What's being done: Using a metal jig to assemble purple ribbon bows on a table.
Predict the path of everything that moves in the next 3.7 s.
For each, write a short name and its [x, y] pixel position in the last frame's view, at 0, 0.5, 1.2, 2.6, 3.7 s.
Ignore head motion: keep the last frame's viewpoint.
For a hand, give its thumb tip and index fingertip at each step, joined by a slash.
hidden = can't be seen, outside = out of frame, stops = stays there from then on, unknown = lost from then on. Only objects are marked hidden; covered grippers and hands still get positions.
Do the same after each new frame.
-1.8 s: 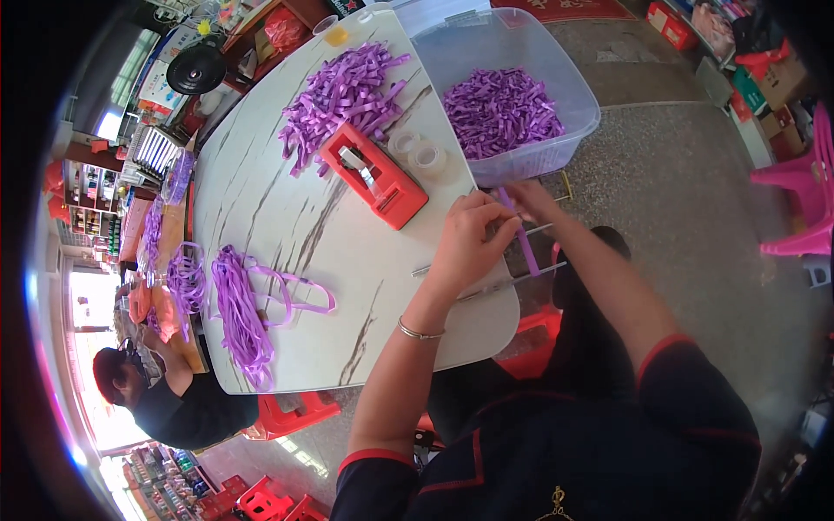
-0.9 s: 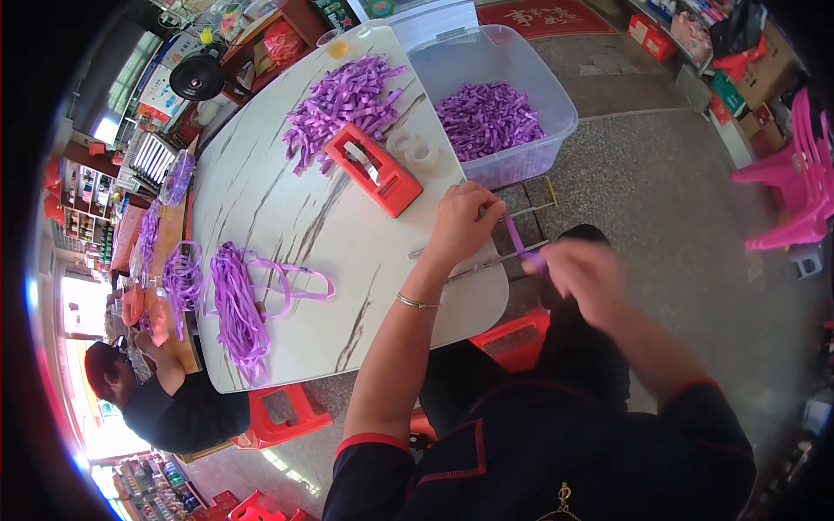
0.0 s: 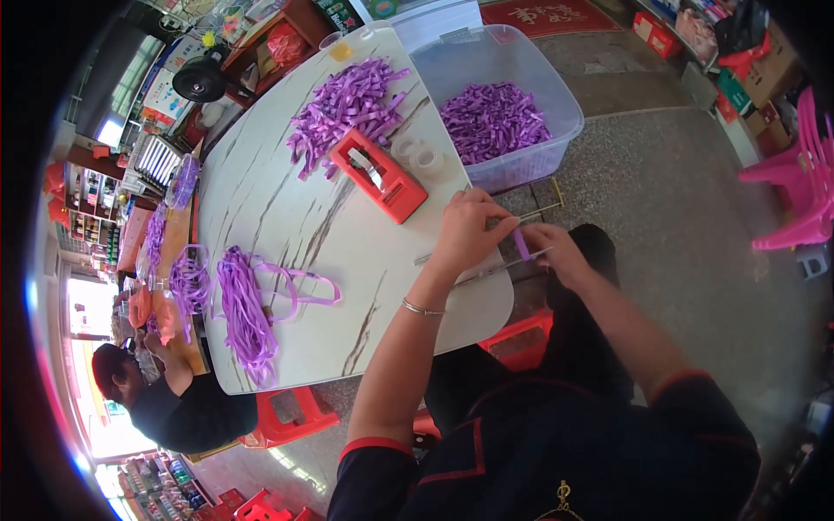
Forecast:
left hand: [509, 220]/[505, 218] [510, 220]/[503, 218] [511, 218]/[505, 217] [519, 291]/[524, 279] [523, 297]/[540, 257]
right hand: [523, 233]/[519, 242] [527, 252]/[526, 247] [530, 251]/[524, 257] [530, 258]/[527, 264] [425, 160]/[424, 161]

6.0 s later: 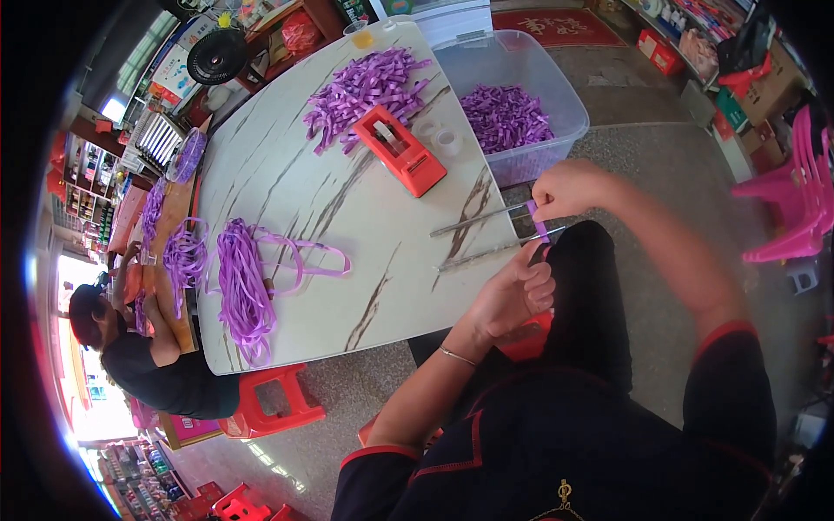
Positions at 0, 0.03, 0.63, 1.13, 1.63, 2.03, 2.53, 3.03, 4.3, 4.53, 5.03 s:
purple ribbon: [538, 223] [538, 223] [536, 224] [537, 222] [536, 221] [537, 222] [536, 222] [535, 221] [541, 220] [541, 220] [600, 209]
right hand: [544, 219]/[554, 209] [544, 219]/[555, 209] [532, 208]/[520, 219] [527, 217]/[519, 224] [551, 194]/[542, 214] [544, 210]/[537, 219] [524, 219]/[513, 227] [540, 210]/[552, 219] [535, 212]/[528, 222] [548, 199]/[527, 209] [594, 187]/[588, 197]

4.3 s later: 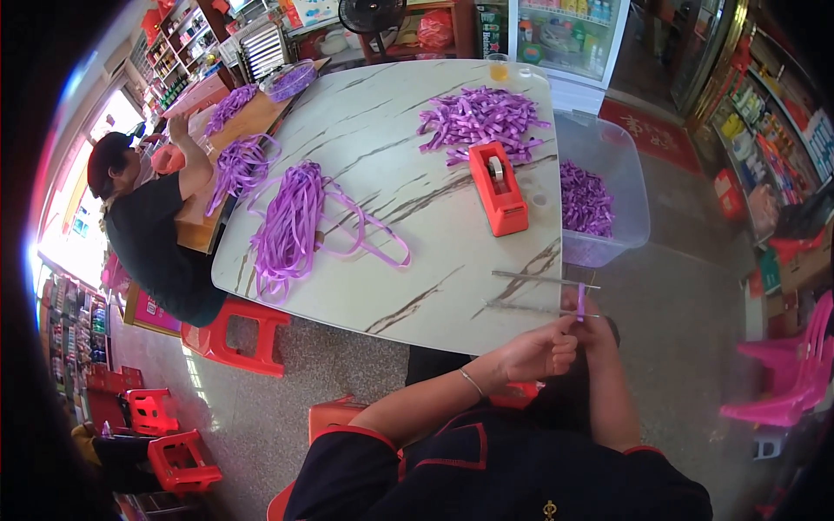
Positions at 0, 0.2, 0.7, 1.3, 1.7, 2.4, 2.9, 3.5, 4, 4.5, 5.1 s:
purple ribbon: [581, 302] [582, 302] [628, 314] [550, 333] [495, 316] hidden hidden hidden hidden hidden hidden
purple ribbon: [374, 234] [374, 234] [374, 234] [374, 234] [374, 234] [374, 234] [374, 234] [413, 265] [443, 288] [536, 346] [604, 315]
left hand: [568, 340]/[586, 319] [571, 337]/[584, 320] [573, 322]/[581, 330] [549, 342]/[557, 331] [487, 321]/[495, 310] [434, 104]/[422, 84] [387, 226]/[373, 228] [477, 325]/[479, 314] [434, 284]/[435, 265] [538, 319]/[538, 328] [608, 311]/[605, 319]
right hand: [577, 294]/[567, 299] [592, 288]/[572, 288] [632, 294]/[623, 300] [561, 332]/[539, 310] [518, 313]/[512, 334] [486, 344]/[487, 349] [486, 342]/[486, 346] [494, 316]/[491, 307] [466, 289]/[475, 277] [558, 324]/[562, 307] [594, 341]/[583, 326]

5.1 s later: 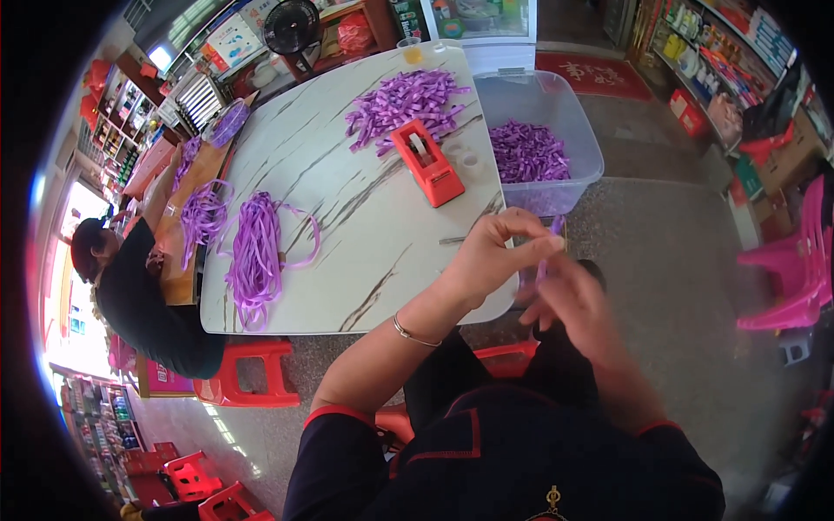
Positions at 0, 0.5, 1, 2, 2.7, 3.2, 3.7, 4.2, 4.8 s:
purple ribbon: [549, 250] [551, 262] [581, 278] [537, 315] [569, 271] [532, 249] [536, 278] [545, 315] [549, 322]
left hand: [554, 245]/[556, 255] [503, 218]/[516, 236] [498, 275]/[499, 295] [524, 311]/[521, 313] [508, 231]/[511, 219] [525, 226]/[523, 223] [532, 232]/[522, 228] [532, 226]/[518, 224] [530, 224]/[516, 224]
right hand: [549, 280]/[535, 268] [584, 334]/[581, 329] [654, 272]/[656, 248] [546, 307]/[547, 325] [574, 247]/[573, 251] [538, 249]/[535, 250] [543, 329]/[540, 331] [552, 418]/[552, 415] [558, 428]/[557, 419]

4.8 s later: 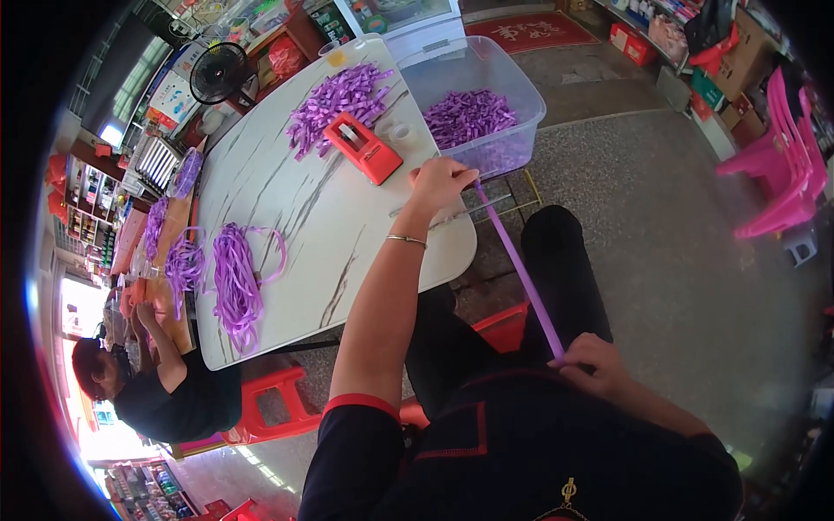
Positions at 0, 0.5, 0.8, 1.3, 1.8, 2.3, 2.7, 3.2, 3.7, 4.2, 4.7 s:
purple ribbon: [517, 264] [492, 198] [456, 138] [495, 210] [501, 222] [481, 189] [487, 202] [485, 197] stops
left hand: [476, 176]/[465, 181] [475, 179]/[469, 183] [465, 177]/[459, 181] [475, 182]/[470, 184] [474, 185]/[469, 185] [464, 168]/[460, 171] [475, 185]/[470, 182] [481, 238]/[487, 227] [488, 225]/[493, 217] [483, 229]/[489, 212] [482, 226]/[495, 207]
right hand: [560, 373]/[555, 363] [532, 196]/[505, 169] [425, 61]/[413, 73] [494, 211]/[490, 218] [533, 254]/[519, 264] [473, 156]/[464, 165] [496, 218]/[492, 222] [493, 215]/[490, 220] [496, 213]/[495, 223] [407, 127]/[406, 131] [353, 137]/[360, 142]

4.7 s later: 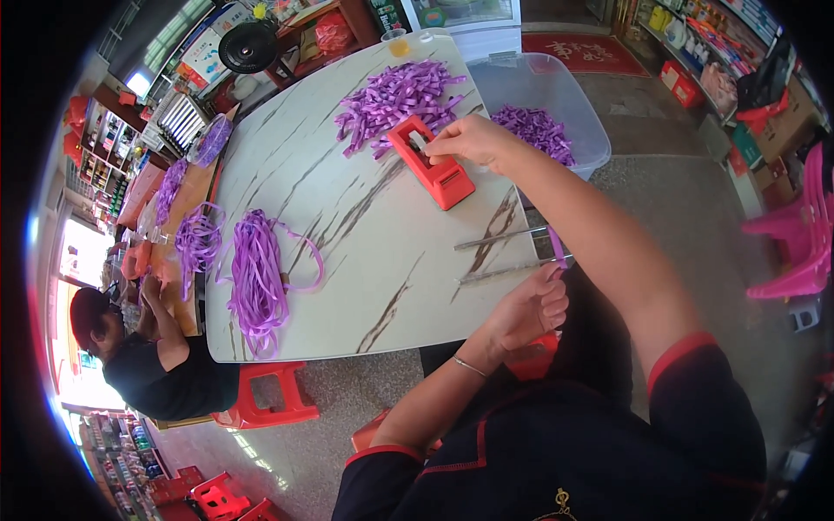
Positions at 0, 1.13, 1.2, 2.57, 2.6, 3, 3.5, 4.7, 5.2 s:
right hand: [426, 150]/[430, 156] [560, 240]/[566, 238] [559, 241]/[566, 239] [545, 238]/[536, 247] [542, 241]/[531, 249] [542, 242]/[526, 244] [543, 243]/[532, 246] [552, 244]/[536, 248] [551, 245]/[541, 249]

